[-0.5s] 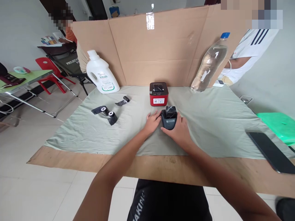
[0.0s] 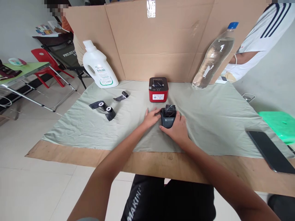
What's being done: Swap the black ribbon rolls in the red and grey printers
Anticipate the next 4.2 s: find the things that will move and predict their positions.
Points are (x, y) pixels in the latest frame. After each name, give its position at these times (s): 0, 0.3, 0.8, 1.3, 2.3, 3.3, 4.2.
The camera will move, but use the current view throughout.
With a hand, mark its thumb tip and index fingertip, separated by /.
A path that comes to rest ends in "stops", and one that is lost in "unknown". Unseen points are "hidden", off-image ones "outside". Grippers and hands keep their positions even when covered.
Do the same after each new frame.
small grey printer: (168, 117) (168, 118) (169, 119) (170, 118) (170, 119) (167, 104) (167, 104)
black ribbon roll: hidden hidden hidden hidden (170, 109) (159, 108) (160, 111)
left hand: (160, 115)/(165, 109) (160, 115)/(165, 109) (160, 114)/(163, 108) (162, 117)/(166, 113) (158, 115)/(158, 116) (157, 109)/(157, 106) (163, 118)/(159, 102)
right hand: (161, 126)/(177, 111) (160, 127)/(176, 110) (172, 118)/(175, 113) (179, 111)/(173, 105) (175, 110)/(172, 108) (158, 110)/(158, 105) (162, 114)/(160, 106)

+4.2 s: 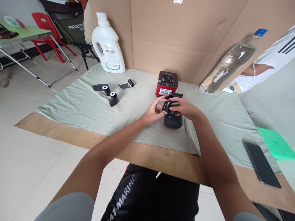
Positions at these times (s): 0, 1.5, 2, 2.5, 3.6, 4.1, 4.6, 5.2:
black ribbon roll: (165, 107) (135, 86) (135, 90) stops
thin black ribbon roll: (130, 83) (130, 83) (130, 83) (129, 71) (174, 109) (172, 109) hidden hidden
right hand: (168, 110)/(166, 102) (134, 88)/(135, 87) unknown

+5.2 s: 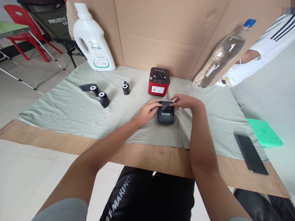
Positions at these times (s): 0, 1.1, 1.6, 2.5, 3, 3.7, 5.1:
red printer with black lid: (159, 82) (159, 82) (159, 82) (157, 94) (157, 108) (157, 109) (158, 110)
small grey printer: (166, 114) (172, 107) (181, 87) (184, 90) stops
left hand: (157, 107)/(162, 107) (154, 107)/(162, 101) (152, 106)/(158, 98) (144, 109)/(145, 90) (143, 124)/(144, 105) (144, 122)/(147, 106) (149, 119)/(151, 101)
right hand: (170, 107)/(170, 102) (167, 114)/(177, 104) (174, 91)/(191, 84) (156, 107)/(165, 94) (156, 123)/(167, 108) (159, 121)/(166, 108) (159, 121)/(166, 106)

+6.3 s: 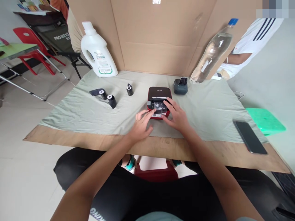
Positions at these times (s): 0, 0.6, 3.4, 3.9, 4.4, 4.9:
red printer with black lid: (159, 103) (159, 102) (160, 96) stops
left hand: (150, 125)/(155, 110) (150, 125)/(154, 110) (146, 101)/(143, 88) (153, 101)/(157, 96) (158, 97)/(163, 100) (160, 99)/(162, 99)
right hand: (163, 115)/(163, 102) (159, 97)/(161, 87) (204, 56)/(190, 63) (173, 82)/(171, 77) (175, 81)/(178, 71) (185, 73)/(186, 69)

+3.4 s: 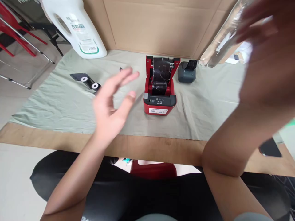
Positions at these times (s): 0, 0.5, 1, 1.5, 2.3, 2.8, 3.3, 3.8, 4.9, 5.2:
black ribbon roll: (159, 88) (159, 88) (159, 95) (153, 86) (131, 93) (128, 90) (131, 97) (130, 103) (133, 98) (129, 93)
left hand: (139, 95)/(134, 74) (152, 93)/(157, 85) (158, 87)/(164, 90) (161, 89)/(163, 89) (130, 97)/(131, 89) (129, 96)/(129, 87) (131, 109)/(134, 83) (125, 109)/(135, 90) (129, 104)/(135, 85) (131, 106)/(123, 76)
right hand: outside/(223, 21) (179, 65)/(177, 57) (183, 63)/(188, 47) (201, 49)/(202, 43) (133, 95)/(128, 90) (132, 94)/(130, 87) (135, 99)/(131, 85) (140, 98)/(136, 93) (130, 102)/(131, 74) (129, 99)/(132, 76)

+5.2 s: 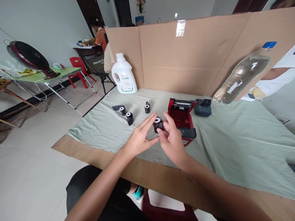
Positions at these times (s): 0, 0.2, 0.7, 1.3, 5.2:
black ribbon roll: (158, 125) (156, 124) (140, 119) (137, 110) (144, 115)
black ribbon roll: (130, 118) (130, 118) (130, 118) (130, 118) (162, 123)
left hand: (158, 135)/(158, 115) (156, 134)/(154, 113) (144, 122)/(143, 114) (139, 112)/(137, 107) (166, 127)/(161, 109)
right hand: (158, 129)/(161, 113) (156, 128)/(156, 118) (146, 142)/(146, 130) (142, 151)/(136, 145) (170, 121)/(169, 118)

